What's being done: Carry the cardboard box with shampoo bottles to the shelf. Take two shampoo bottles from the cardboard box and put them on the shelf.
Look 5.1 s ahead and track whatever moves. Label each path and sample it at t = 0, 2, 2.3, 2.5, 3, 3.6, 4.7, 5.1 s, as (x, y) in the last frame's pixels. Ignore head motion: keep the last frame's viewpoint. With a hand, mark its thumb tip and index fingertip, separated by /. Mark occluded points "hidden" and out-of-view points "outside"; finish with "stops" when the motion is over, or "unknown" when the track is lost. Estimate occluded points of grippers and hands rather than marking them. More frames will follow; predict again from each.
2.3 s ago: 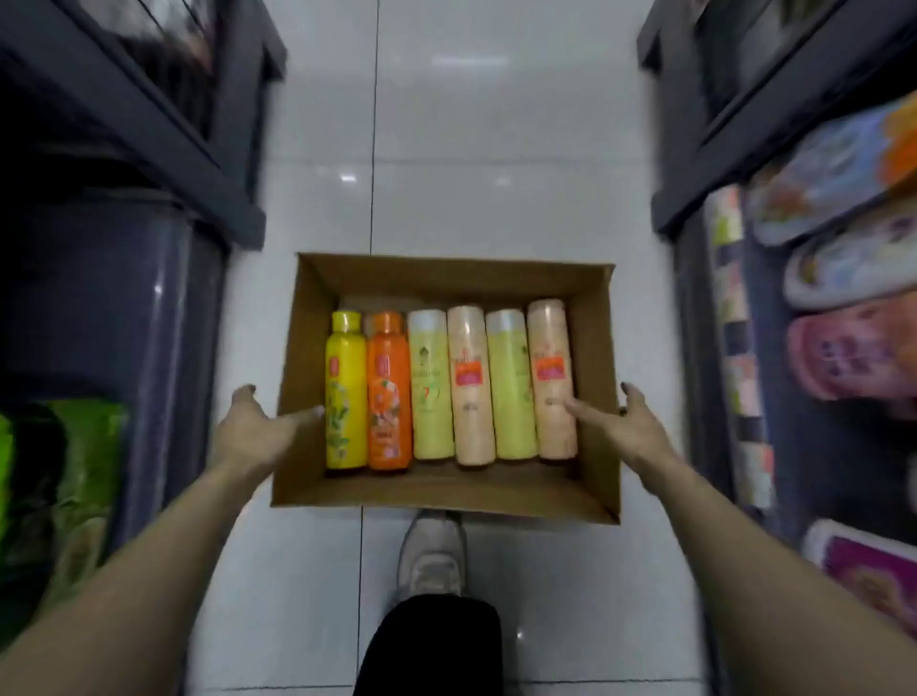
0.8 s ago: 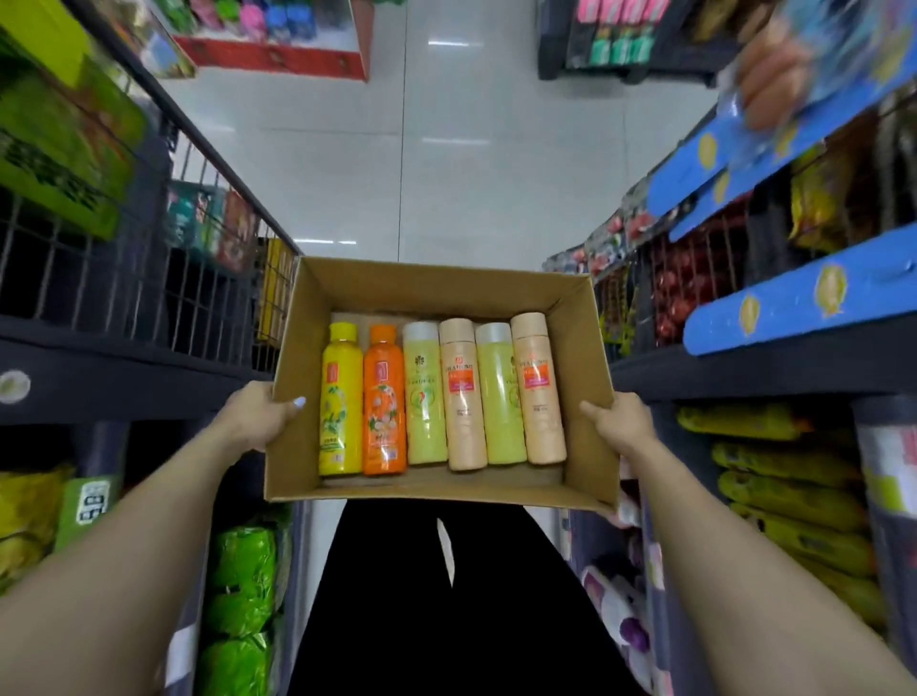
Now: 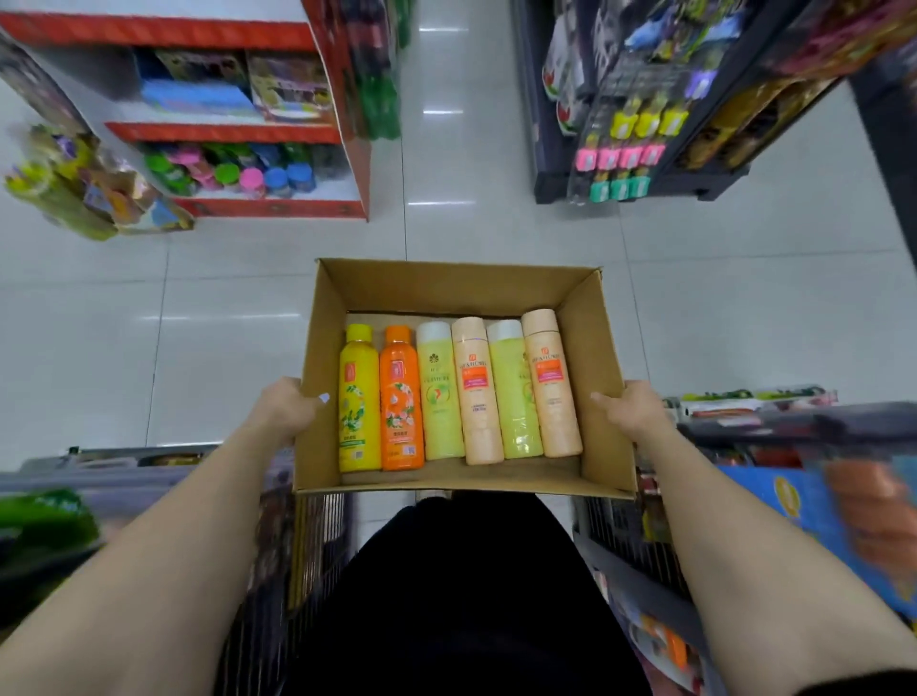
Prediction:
open cardboard box: (463, 379) (479, 33) (474, 65) (471, 84) (464, 124) stops
light green bottle with white cap: (514, 389) (514, 389) (514, 389) (514, 389) (514, 389) (514, 389) (473, 147) (476, 87)
peach bottle with orange label: (552, 383) (552, 383) (552, 383) (552, 383) (552, 383) (552, 383) (485, 161) (489, 110)
left hand: (329, 392)/(312, 399) outside/(422, 2) unknown
right hand: (590, 392)/(605, 409) (529, 54)/(533, 71) unknown

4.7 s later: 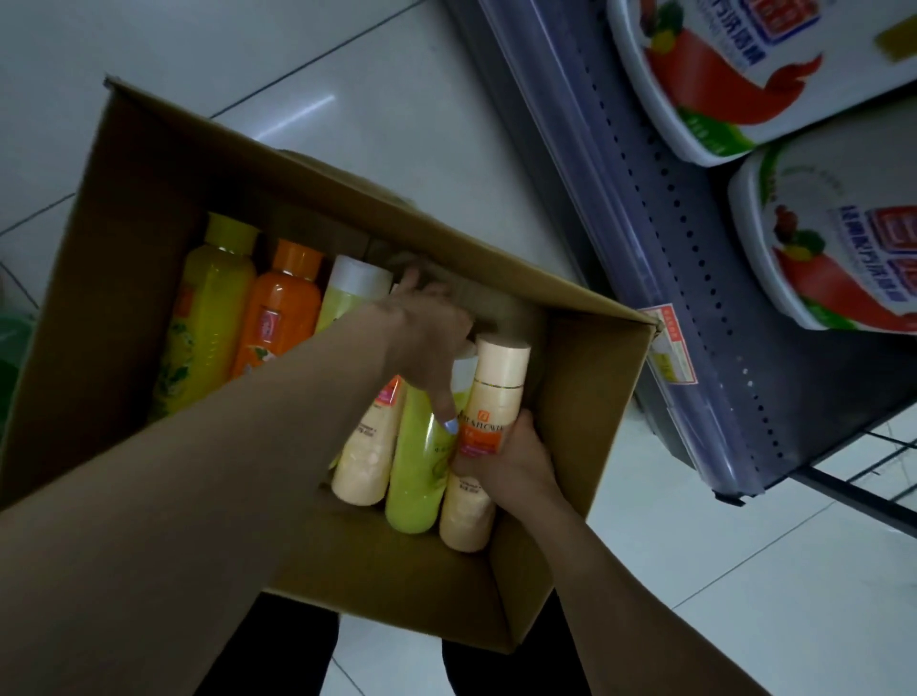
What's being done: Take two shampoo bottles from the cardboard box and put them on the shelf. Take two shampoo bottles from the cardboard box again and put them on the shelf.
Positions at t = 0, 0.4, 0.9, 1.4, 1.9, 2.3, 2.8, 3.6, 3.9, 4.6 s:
light green bottle with white cap: (428, 442) (368, 553) hidden hidden hidden hidden hidden hidden hidden hidden
peach bottle with orange label: (483, 442) (523, 552) hidden hidden hidden hidden hidden hidden hidden hidden
left hand: (456, 425)/(457, 331) (417, 532)/(411, 352) unknown
right hand: (448, 466)/(489, 418) (447, 571)/(494, 443) unknown

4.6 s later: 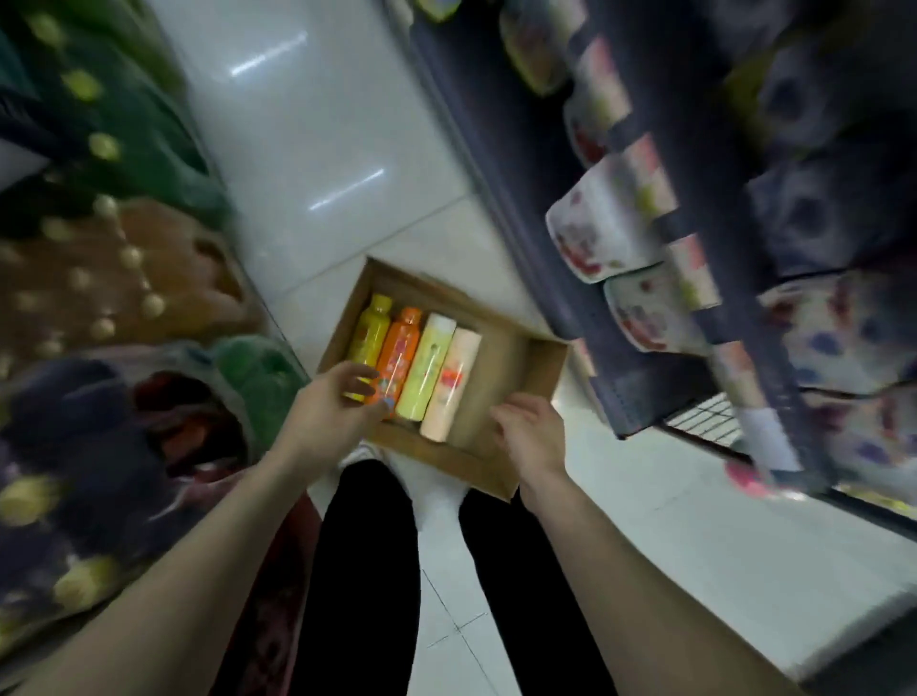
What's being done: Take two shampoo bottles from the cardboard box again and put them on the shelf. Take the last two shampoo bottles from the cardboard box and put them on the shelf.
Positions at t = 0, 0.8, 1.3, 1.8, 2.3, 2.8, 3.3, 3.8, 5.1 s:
light green bottle with white cap: (426, 367) (439, 355) (448, 364) (466, 355) hidden hidden hidden hidden hidden
peach bottle with orange label: (450, 385) (462, 380) (488, 389) (570, 384) hidden hidden hidden hidden hidden
left hand: (394, 403)/(384, 377) (446, 374)/(424, 359) (456, 381)/(431, 364) (483, 401)/(444, 353) unknown
right hand: (482, 409)/(498, 396) (443, 391)/(468, 383) (473, 403)/(488, 392) (521, 408)/(541, 376) unknown

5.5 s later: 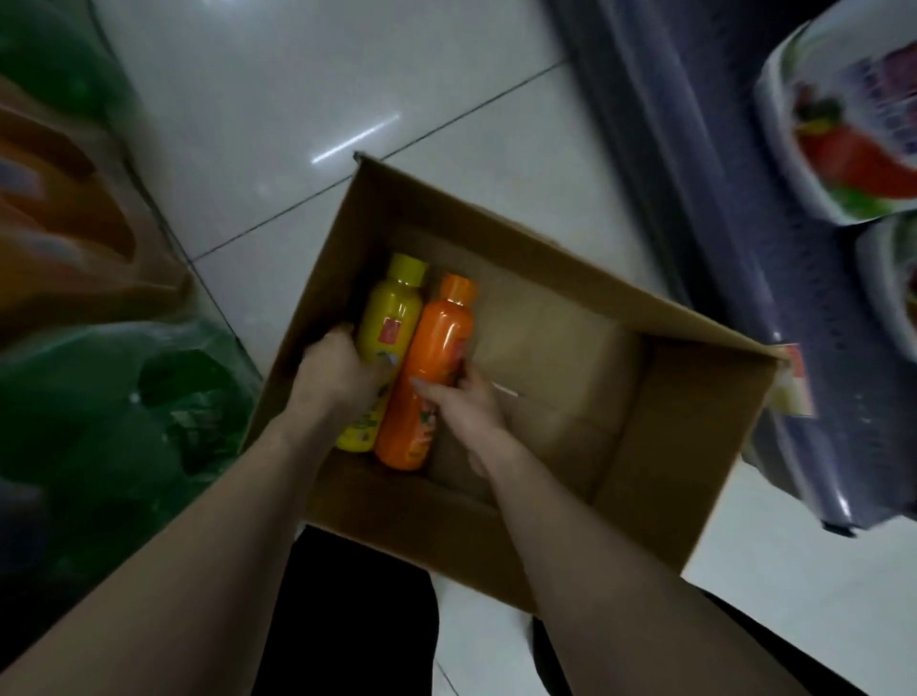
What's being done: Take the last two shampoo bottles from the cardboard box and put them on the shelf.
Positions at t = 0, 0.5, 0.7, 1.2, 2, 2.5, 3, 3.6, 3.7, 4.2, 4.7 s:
yellow shampoo bottle: (381, 352) (389, 361) (414, 391) hidden hidden hidden hidden hidden hidden hidden hidden
orange shampoo bottle: (427, 373) (482, 386) (546, 414) hidden hidden hidden hidden hidden hidden hidden hidden
left hand: (397, 352)/(359, 329) (415, 366)/(373, 345) (440, 397)/(408, 364) unknown
right hand: (408, 381)/(439, 361) (451, 389)/(486, 376) (505, 415)/(540, 391) unknown

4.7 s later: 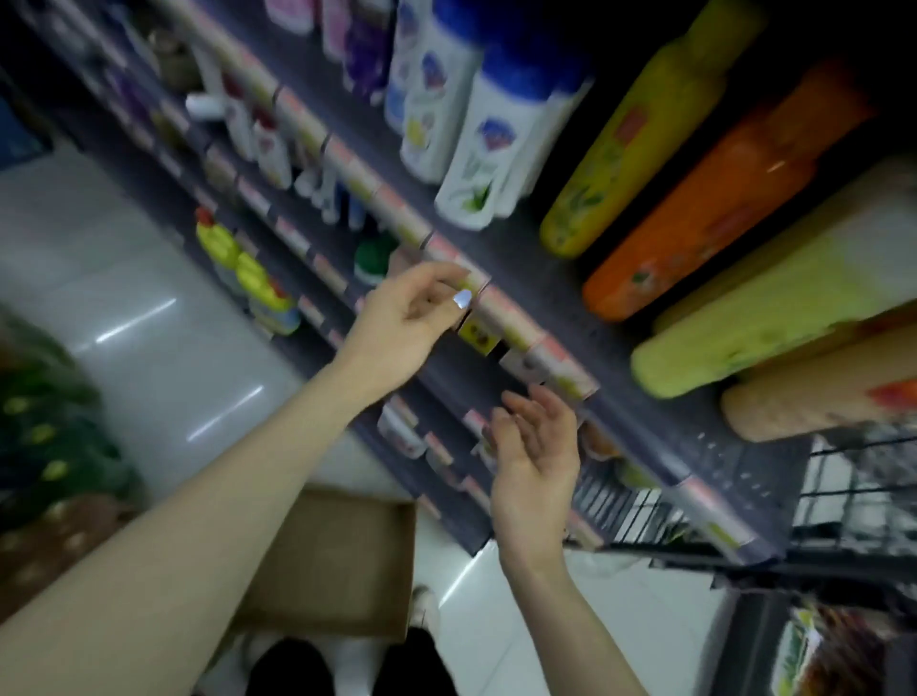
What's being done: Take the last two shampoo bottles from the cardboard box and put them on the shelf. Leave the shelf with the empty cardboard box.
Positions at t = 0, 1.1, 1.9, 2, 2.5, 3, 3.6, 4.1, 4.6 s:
open cardboard box: (330, 564) (328, 558) (365, 693) outside outside outside outside outside outside
left hand: (468, 302)/(476, 282) (253, 570)/(243, 568) outside outside outside outside outside outside outside
right hand: (497, 410)/(519, 382) (406, 566)/(412, 566) (490, 681)/(491, 680) outside outside outside outside outside outside

